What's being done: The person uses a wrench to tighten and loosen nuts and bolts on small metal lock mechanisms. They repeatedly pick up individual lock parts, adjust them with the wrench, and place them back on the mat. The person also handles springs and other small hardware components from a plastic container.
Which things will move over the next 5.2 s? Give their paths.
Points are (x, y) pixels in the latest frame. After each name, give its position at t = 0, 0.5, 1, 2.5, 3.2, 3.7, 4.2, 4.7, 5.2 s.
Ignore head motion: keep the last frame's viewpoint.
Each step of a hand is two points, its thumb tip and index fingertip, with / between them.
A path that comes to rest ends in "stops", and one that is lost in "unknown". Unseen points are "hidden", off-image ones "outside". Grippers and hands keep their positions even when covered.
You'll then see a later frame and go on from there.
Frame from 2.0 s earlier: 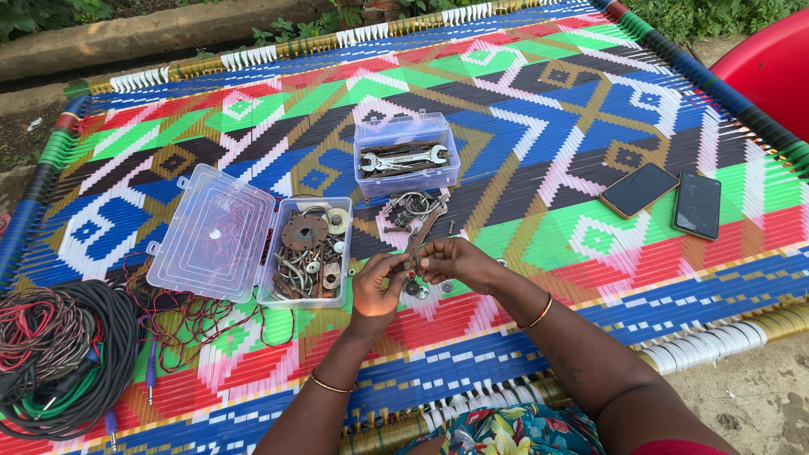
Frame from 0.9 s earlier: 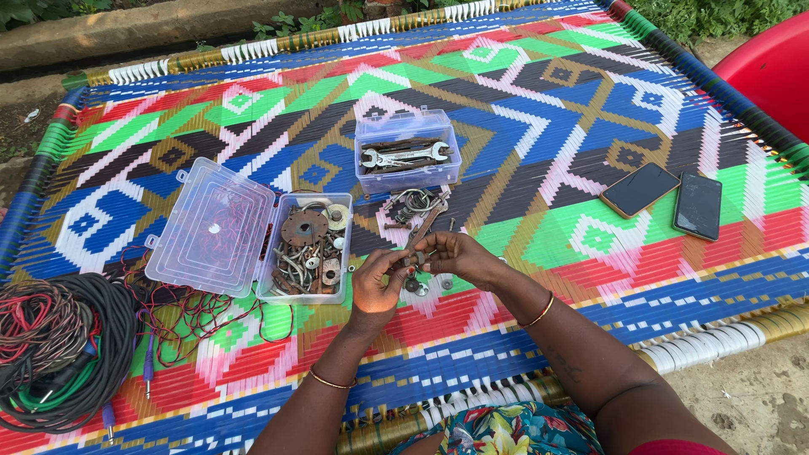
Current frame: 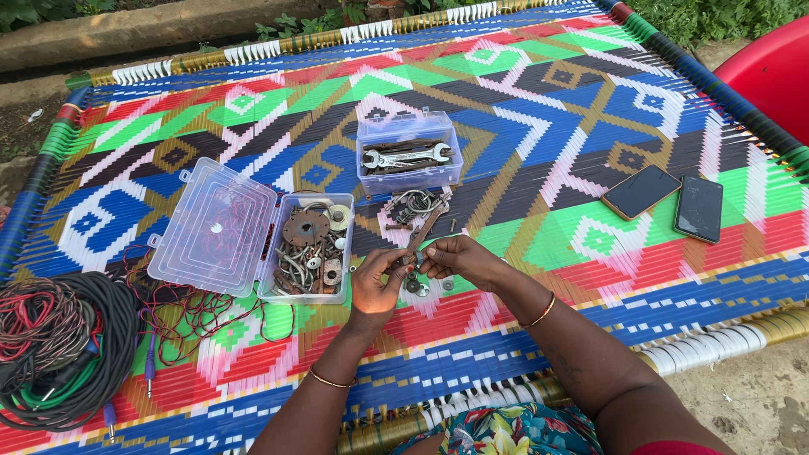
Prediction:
right hand: (429, 249)/(421, 261) (430, 254)/(421, 234) (434, 255)/(422, 244) (429, 244)/(421, 260) (435, 246)/(425, 245) (423, 254)/(414, 243) (425, 257)/(417, 239) (423, 259)/(422, 236) (421, 269)/(417, 246)

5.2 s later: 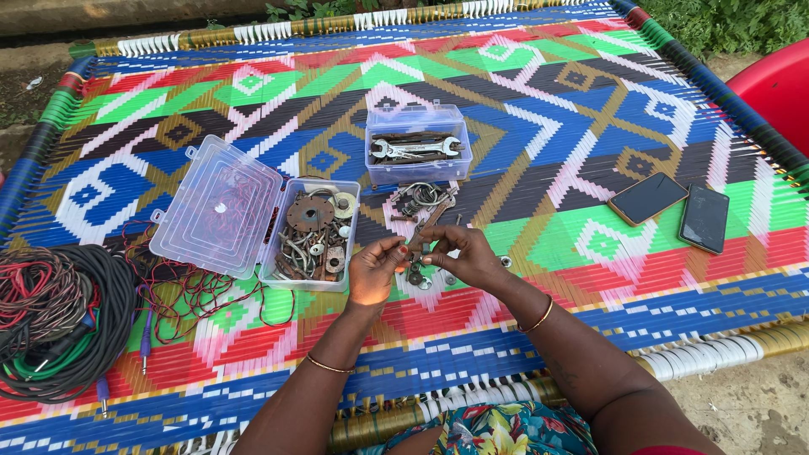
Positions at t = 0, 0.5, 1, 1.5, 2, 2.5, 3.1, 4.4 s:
left hand: (403, 250)/(405, 240) (402, 247)/(408, 242) (412, 257)/(413, 244) (398, 246)/(397, 234) (327, 229)/(327, 216) (339, 262)/(338, 254) (311, 260)/(366, 257) (408, 259)/(393, 240)
right hand: (426, 261)/(424, 238) (429, 261)/(423, 243) (436, 248)/(429, 248) (431, 246)/(422, 240) (428, 253)/(423, 245) (458, 276)/(417, 268) (556, 195)/(491, 216) (455, 276)/(454, 245)

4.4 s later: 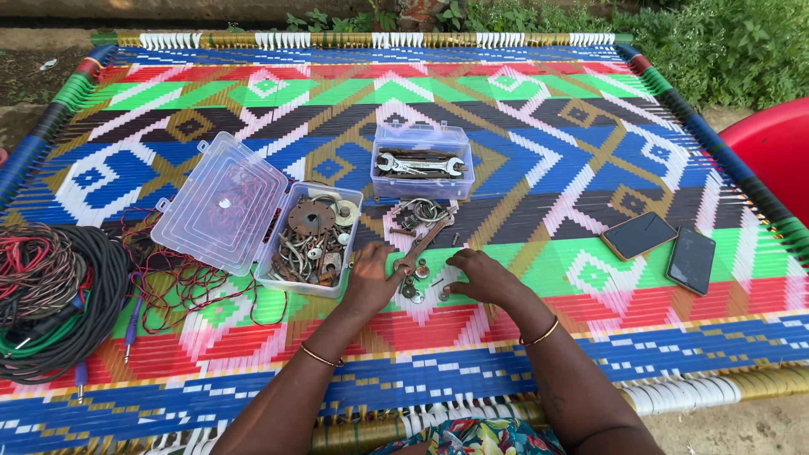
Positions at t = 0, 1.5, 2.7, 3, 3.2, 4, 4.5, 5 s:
left hand: (404, 271)/(391, 251) (401, 223)/(396, 219) (385, 277)/(374, 261) (367, 284)/(366, 276) (367, 284)/(369, 275) (424, 283)/(422, 263) (358, 243)/(352, 237) (417, 300)/(417, 268)
right hand: (448, 293)/(450, 263) (444, 291)/(448, 260) (435, 274)/(434, 263) (435, 273)/(433, 262) (436, 274)/(433, 263) (426, 270)/(423, 249) (421, 284)/(417, 264) (430, 290)/(422, 270)

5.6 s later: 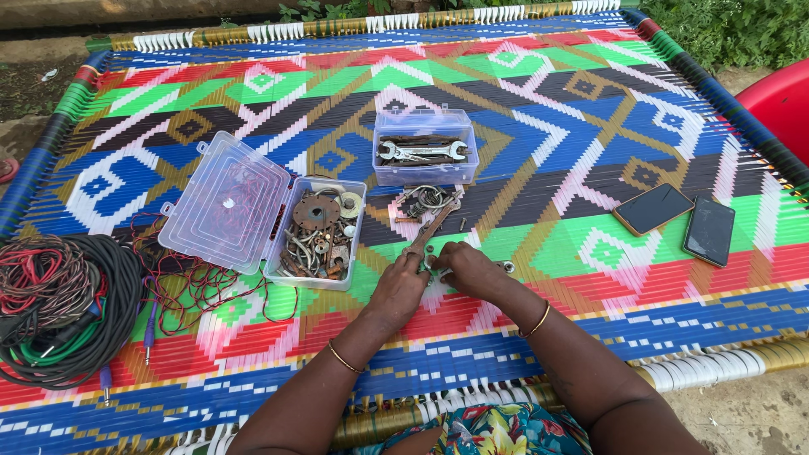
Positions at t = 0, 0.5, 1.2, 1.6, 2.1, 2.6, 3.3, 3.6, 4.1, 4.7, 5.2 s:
short dark bolt: (380, 295) (380, 295) (380, 295) hidden hidden hidden (423, 262) (425, 262) stops
left hand: (416, 285)/(423, 278) (412, 270)/(419, 259) (350, 226)/(349, 219) (385, 278)/(380, 264) (384, 295)/(384, 288) (401, 285)/(398, 273) (424, 273)/(425, 258) (422, 267)/(425, 259) (424, 268)/(427, 256) (418, 255)/(419, 259) (421, 257)/(420, 252)
right hand: (445, 283)/(433, 266) (438, 281)/(432, 266) (431, 265)/(430, 253) (434, 262)/(434, 251) (434, 267)/(436, 256) (433, 270)/(431, 259) (432, 264)/(425, 244) (435, 262)/(426, 242) (435, 259)/(428, 261) (433, 265)/(429, 258) (437, 255)/(430, 250)

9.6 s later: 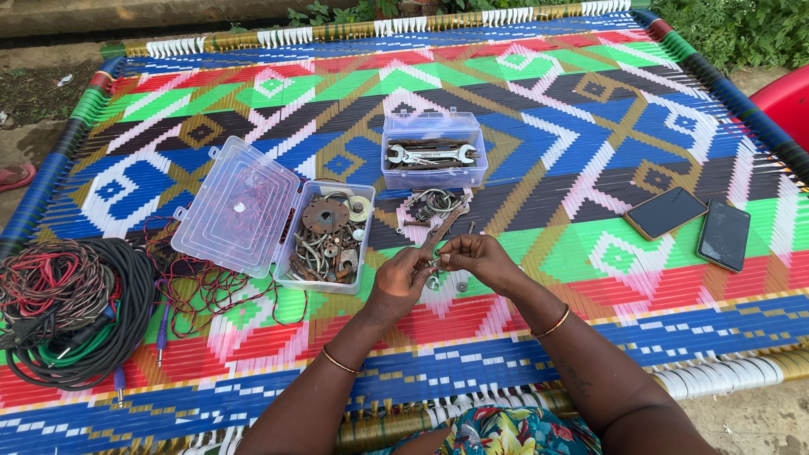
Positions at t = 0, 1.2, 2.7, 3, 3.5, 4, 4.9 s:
short dark bolt: (436, 257) (443, 253) (459, 236) (430, 264) (435, 268) hidden hidden
small metal nut: hidden (393, 233) (407, 237) (424, 267) (431, 272) (358, 229) hidden
left hand: (434, 269)/(431, 256) (393, 236)/(381, 240) (406, 245)/(408, 234) (420, 268)/(420, 259) (433, 278)/(436, 268) (358, 237)/(356, 225) (426, 291)/(426, 270)
right hand: (446, 257)/(441, 252) (447, 254)/(441, 249) (462, 237)/(458, 234) (437, 269)/(432, 257) (436, 268)/(434, 263) (453, 251)/(452, 244) (443, 275)/(441, 263)

